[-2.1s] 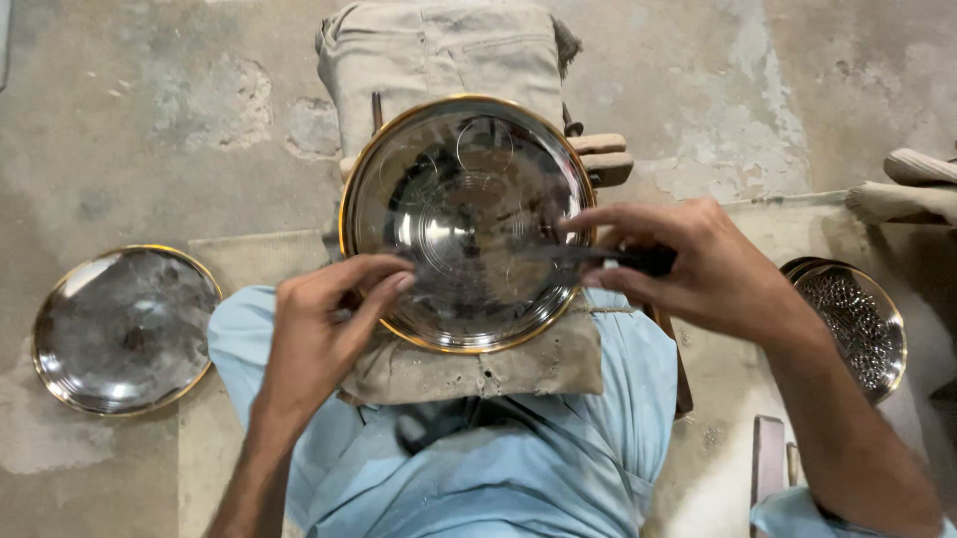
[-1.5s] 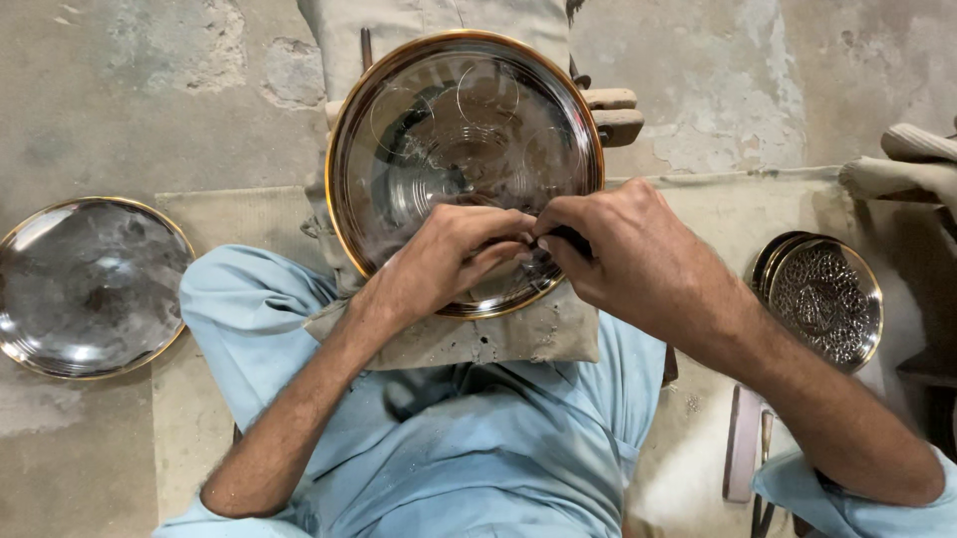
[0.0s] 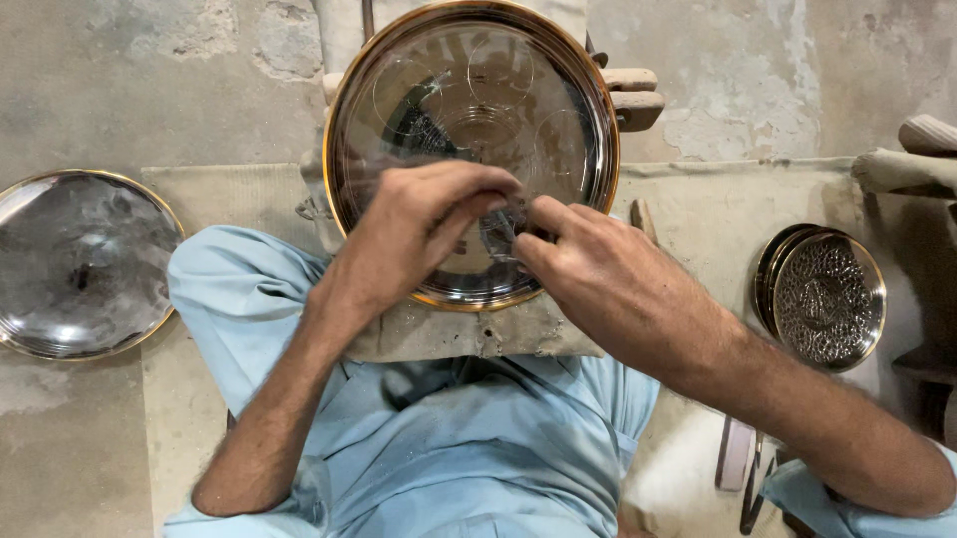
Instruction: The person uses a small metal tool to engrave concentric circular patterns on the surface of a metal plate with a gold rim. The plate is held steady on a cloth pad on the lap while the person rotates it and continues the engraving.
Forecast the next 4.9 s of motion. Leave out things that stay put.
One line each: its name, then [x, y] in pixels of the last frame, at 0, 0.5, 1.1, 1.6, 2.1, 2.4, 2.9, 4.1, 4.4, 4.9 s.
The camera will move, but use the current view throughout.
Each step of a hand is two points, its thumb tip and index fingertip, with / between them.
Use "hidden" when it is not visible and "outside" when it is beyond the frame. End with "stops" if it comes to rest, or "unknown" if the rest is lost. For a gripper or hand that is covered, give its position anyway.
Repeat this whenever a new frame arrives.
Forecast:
black metal divider compass: [526, 227] [519, 238] [514, 244] [503, 232] [515, 242] [497, 244] [488, 243] [474, 240] [470, 239] [463, 248]
left hand: [494, 211]/[509, 182] [447, 210]/[459, 181] [440, 213]/[449, 184] [424, 218]/[429, 190] [256, 248]/[253, 219] [271, 274]/[268, 251] [296, 266]/[296, 243] [394, 258]/[401, 233] [393, 248]/[399, 226] [407, 250]/[411, 225]
right hand: [555, 269]/[544, 259] [551, 281]/[534, 263] [548, 286]/[528, 262] [524, 310]/[524, 284] [556, 293]/[512, 245] [534, 278]/[494, 248] [525, 288]/[501, 268] [510, 244]/[512, 266] [506, 275]/[510, 277] [498, 289]/[494, 275]

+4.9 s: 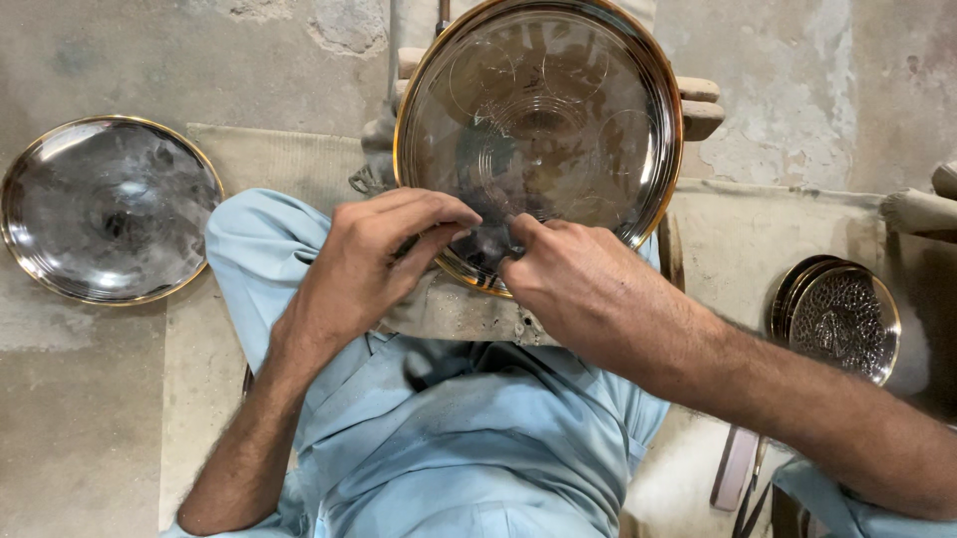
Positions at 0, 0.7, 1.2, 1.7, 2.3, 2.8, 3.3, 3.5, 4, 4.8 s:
left hand: [459, 238]/[467, 213] [519, 258]/[525, 231] [510, 260]/[533, 228] [466, 256]/[480, 242] [423, 166]/[416, 132] [422, 163]/[421, 127] [422, 160]/[424, 125] [424, 162]/[423, 127] [427, 160]/[423, 124] [425, 168]/[419, 125]
right hand: [544, 287]/[540, 273] [540, 222]/[505, 157] [514, 235]/[487, 172] [482, 254]/[503, 220] [544, 306]/[541, 278] [494, 270]/[503, 271] [540, 258]/[550, 237] [549, 270]/[542, 257] [572, 273]/[557, 238] [569, 262]/[555, 258]

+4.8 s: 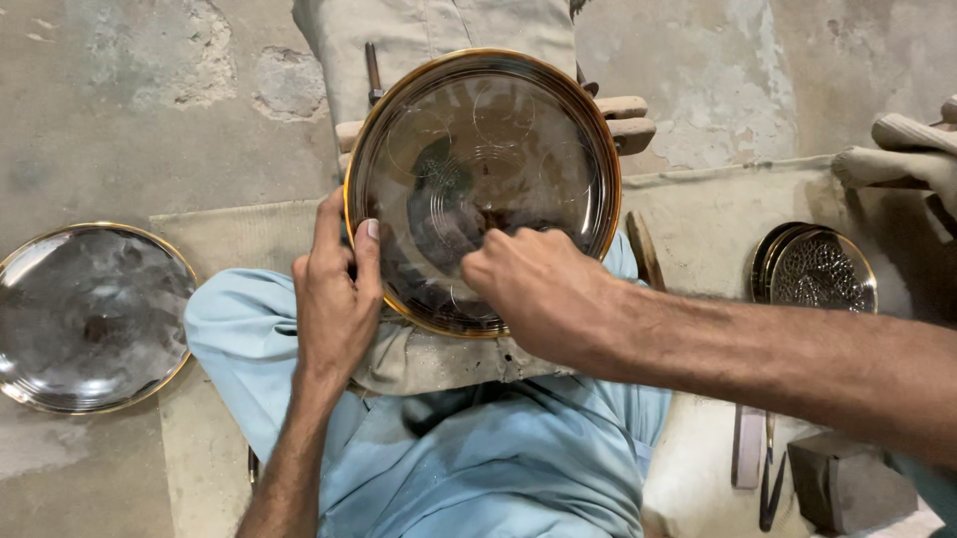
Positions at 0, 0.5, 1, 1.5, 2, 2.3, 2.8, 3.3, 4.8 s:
gold-rimmed metal plate with scribed circles: [483, 191] [511, 196] [529, 207] [543, 191] [510, 196] [499, 188] stops
black metal divider compass: hidden hidden [645, 230] [675, 171] [642, 139] [655, 185] [597, 267] [565, 270] [558, 274]
left hand: [367, 224]/[353, 183] [378, 227]/[363, 194] [368, 224]/[365, 225] [375, 243]/[369, 235] [389, 270]/[379, 276] [387, 265]/[374, 275] [459, 295]/[446, 245] [494, 315]/[503, 249] [416, 264]/[462, 202]
right hand: [523, 288]/[509, 286] [522, 273]/[516, 274] [602, 256]/[620, 235] [645, 186]/[655, 178] [610, 167]/[627, 146] [632, 224]/[635, 160] [596, 290]/[578, 251] [570, 293]/[553, 256] [575, 284]/[548, 251]

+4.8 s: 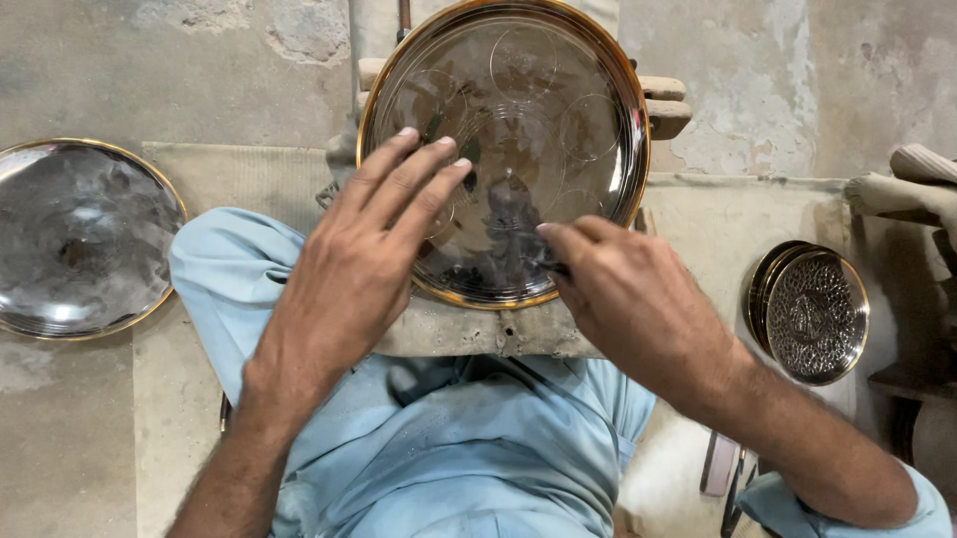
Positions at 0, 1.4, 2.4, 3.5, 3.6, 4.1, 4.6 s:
black metal divider compass: [550, 260] hidden [553, 240] [538, 269] [534, 268] hidden hidden
left hand: [404, 231]/[459, 170] [508, 268]/[513, 246] [519, 263]/[535, 224] [513, 280]/[523, 256] [509, 277]/[517, 255] [500, 299]/[493, 283] [411, 229]/[391, 182]
right hand: [567, 272]/[543, 234] [543, 234]/[476, 166] [595, 285]/[567, 179] [578, 274]/[553, 251] [573, 259]/[530, 237] [511, 283]/[489, 261] [551, 318]/[548, 304]

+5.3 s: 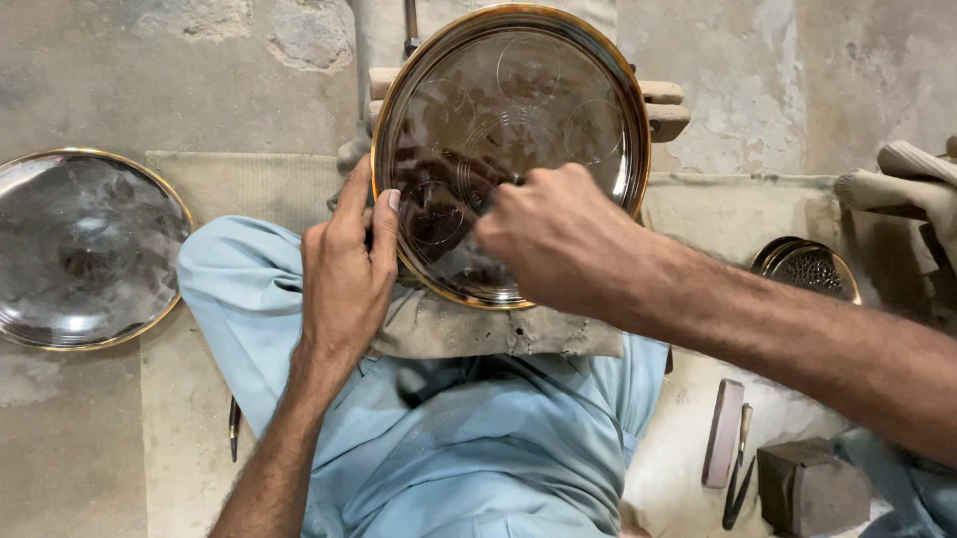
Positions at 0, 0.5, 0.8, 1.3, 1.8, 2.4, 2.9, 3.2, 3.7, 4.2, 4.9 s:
gold-rimmed metal plate with scribed circles: [511, 155] [510, 155] [510, 152] [520, 159] [528, 172] [515, 155] stops
black metal divider compass: [505, 187] [539, 200] [560, 207] [594, 221] [695, 129] [670, 237] [588, 251] [577, 244] [569, 240] [567, 242] [547, 247]
left hand: [388, 195]/[379, 145] [389, 192]/[377, 141] [388, 194]/[380, 145] [400, 194]/[391, 163] [425, 256]/[400, 260] [451, 271]/[431, 241] [508, 300]/[526, 223] [509, 291]/[529, 222] [509, 286]/[527, 221] [511, 284]/[527, 207] [446, 218]/[500, 160]
right hand: [524, 221]/[538, 243] [553, 278]/[519, 238] [556, 255]/[546, 233] [575, 247]/[593, 201] [634, 161]/[672, 138] [644, 265]/[646, 205] [591, 271]/[578, 233] [589, 270]/[574, 228] [591, 266]/[572, 223] [583, 265]/[571, 220] [587, 282]/[545, 240]

